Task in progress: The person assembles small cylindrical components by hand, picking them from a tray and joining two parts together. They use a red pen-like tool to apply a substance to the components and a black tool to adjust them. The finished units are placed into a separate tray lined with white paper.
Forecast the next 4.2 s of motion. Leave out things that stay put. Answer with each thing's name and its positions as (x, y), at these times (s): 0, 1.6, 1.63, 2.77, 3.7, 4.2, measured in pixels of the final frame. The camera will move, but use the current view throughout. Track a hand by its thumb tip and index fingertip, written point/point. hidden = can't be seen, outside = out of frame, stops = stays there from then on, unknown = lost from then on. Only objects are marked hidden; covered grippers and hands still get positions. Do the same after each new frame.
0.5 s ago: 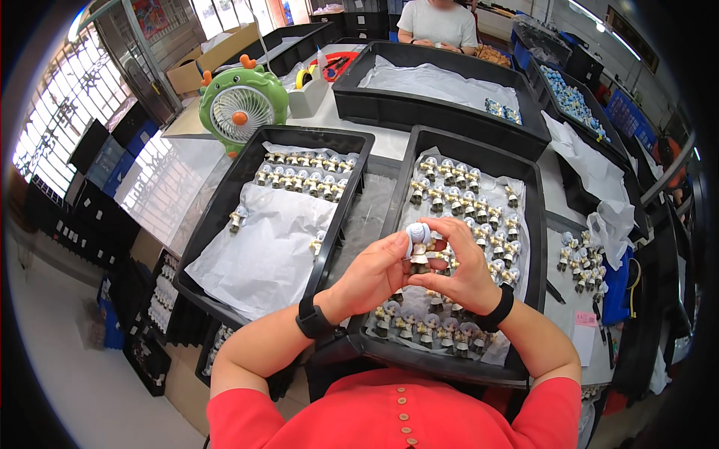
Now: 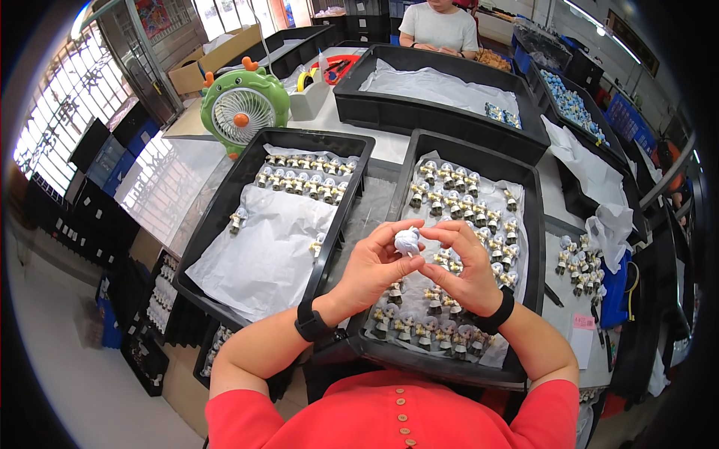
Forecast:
small white and gold figurine with round helmet: (409, 244) (306, 240) (306, 240) (307, 241) (309, 240) (317, 243)
left hand: (420, 260)/(419, 221) (309, 245)/(302, 230) (309, 245)/(303, 230) (309, 241)/(308, 226) (312, 239)/(309, 227) (330, 240)/(331, 219)
right hand: (425, 268)/(427, 232) (432, 255)/(427, 246) (432, 255)/(426, 247) (421, 269)/(417, 255) (423, 272)/(420, 259) (433, 265)/(428, 255)

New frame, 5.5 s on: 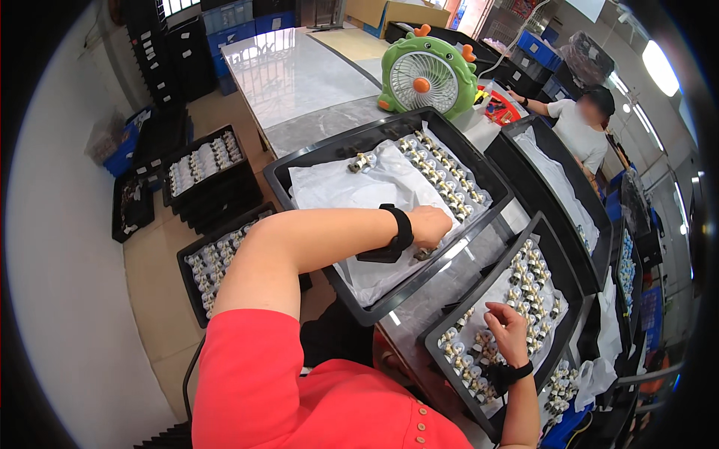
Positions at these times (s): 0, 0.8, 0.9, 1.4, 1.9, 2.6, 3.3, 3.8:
small white and gold figurine with round helmet: hidden hidden hidden hidden hidden hidden (413, 232) (430, 241)
left hand: (430, 243)/(436, 236) (431, 246)/(428, 241) (432, 243)/(431, 237) (428, 234)/(435, 229) (427, 231)/(437, 228) (429, 238)/(441, 233) (413, 229)/(417, 223) (502, 240)/(502, 231)

